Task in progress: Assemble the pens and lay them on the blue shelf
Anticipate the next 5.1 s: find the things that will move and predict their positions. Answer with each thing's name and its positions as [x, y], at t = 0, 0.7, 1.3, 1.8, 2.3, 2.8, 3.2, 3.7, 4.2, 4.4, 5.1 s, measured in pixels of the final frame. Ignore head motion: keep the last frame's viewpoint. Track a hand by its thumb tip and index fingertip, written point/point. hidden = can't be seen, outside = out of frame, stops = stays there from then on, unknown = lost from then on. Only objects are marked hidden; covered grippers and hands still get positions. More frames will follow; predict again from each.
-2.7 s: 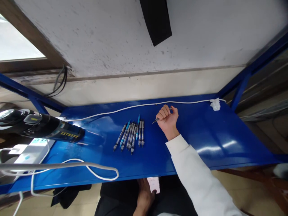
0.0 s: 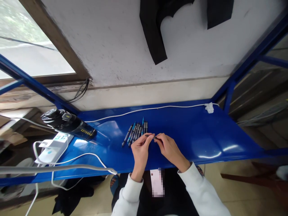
grey gel pen: [152, 137] [149, 138] [139, 135] [139, 135] [139, 135] [150, 135] [147, 135] [138, 133] [141, 134] [137, 133] [152, 137]
left hand: [152, 135]/[152, 136] [151, 135]/[148, 140] [132, 133]/[133, 130] [134, 132]/[136, 128] [134, 133]/[136, 128] [153, 136]/[149, 129] [151, 135]/[144, 127] [140, 132]/[133, 125] [147, 134]/[138, 125] [144, 133]/[135, 125] [157, 138]/[156, 134]
right hand: [156, 140]/[155, 140] [155, 141]/[152, 140] [157, 140]/[153, 139] [157, 140]/[154, 139] [157, 140]/[153, 138] [157, 140]/[154, 139] [155, 140]/[156, 137] [160, 139]/[162, 137] [156, 140]/[154, 140] [156, 140]/[154, 139] [157, 140]/[157, 139]

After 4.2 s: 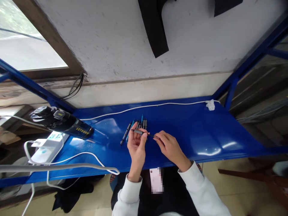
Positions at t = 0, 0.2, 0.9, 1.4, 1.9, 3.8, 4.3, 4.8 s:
grey gel pen: [140, 132] [136, 131] [151, 136] [149, 136] [150, 134] [148, 133] [148, 135] [153, 138]
left hand: [147, 133]/[137, 123] [144, 132]/[134, 123] [157, 137]/[155, 133] [156, 137]/[154, 134] [155, 136]/[155, 134] [148, 133]/[150, 139] [146, 131]/[152, 135] [152, 136]/[155, 136]

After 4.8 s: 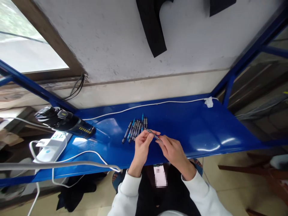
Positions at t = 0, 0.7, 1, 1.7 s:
grey gel pen: [153, 135] [160, 139] [173, 124] [169, 111]
left hand: [153, 133]/[155, 133] [161, 161]/[163, 152] [160, 174]/[156, 169] [158, 174]/[155, 167]
right hand: [159, 141]/[156, 141] [169, 140]/[165, 147] [176, 117]/[175, 119] [177, 100]/[175, 110]

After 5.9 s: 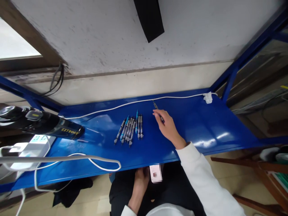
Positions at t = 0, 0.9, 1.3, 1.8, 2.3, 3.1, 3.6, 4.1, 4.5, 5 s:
grey gel pen: [159, 113] [145, 124] [149, 126] stops
left hand: [147, 168]/[147, 167] [152, 173]/[150, 163] [143, 178]/[147, 177] [131, 140]/[124, 127] [131, 141]/[129, 128] [125, 139]/[120, 127] stops
right hand: [155, 115]/[151, 111] [144, 137]/[142, 122] [169, 164]/[164, 162] [163, 173]/[158, 169] [159, 173]/[157, 166] [159, 173]/[157, 163] [158, 174]/[157, 162] [159, 173]/[156, 163] [159, 173]/[156, 162] [158, 177]/[156, 165]

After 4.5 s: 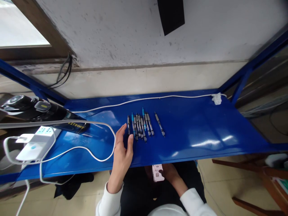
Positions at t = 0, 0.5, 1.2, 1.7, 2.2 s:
right hand: [161, 172]/[158, 161] [160, 176]/[159, 164] [162, 174]/[159, 163] [161, 178]/[161, 166] [160, 180]/[160, 166]

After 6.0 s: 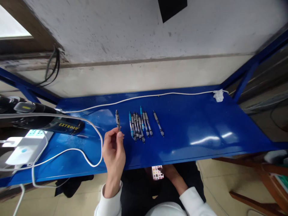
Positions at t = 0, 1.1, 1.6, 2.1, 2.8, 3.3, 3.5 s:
grey gel pen: [118, 124] [120, 123] [135, 127] [130, 127] [135, 126] stops
left hand: [122, 133]/[120, 129] [122, 132]/[123, 129] [131, 135]/[129, 131] [128, 136]/[126, 127] [132, 137]/[128, 127] [129, 135]/[129, 128] [129, 135]/[129, 128]
right hand: [160, 168]/[157, 161] [160, 167]/[155, 161] [162, 175]/[157, 163] [165, 173]/[159, 169] [165, 186]/[159, 184] [166, 187]/[159, 184] [165, 186]/[161, 188]

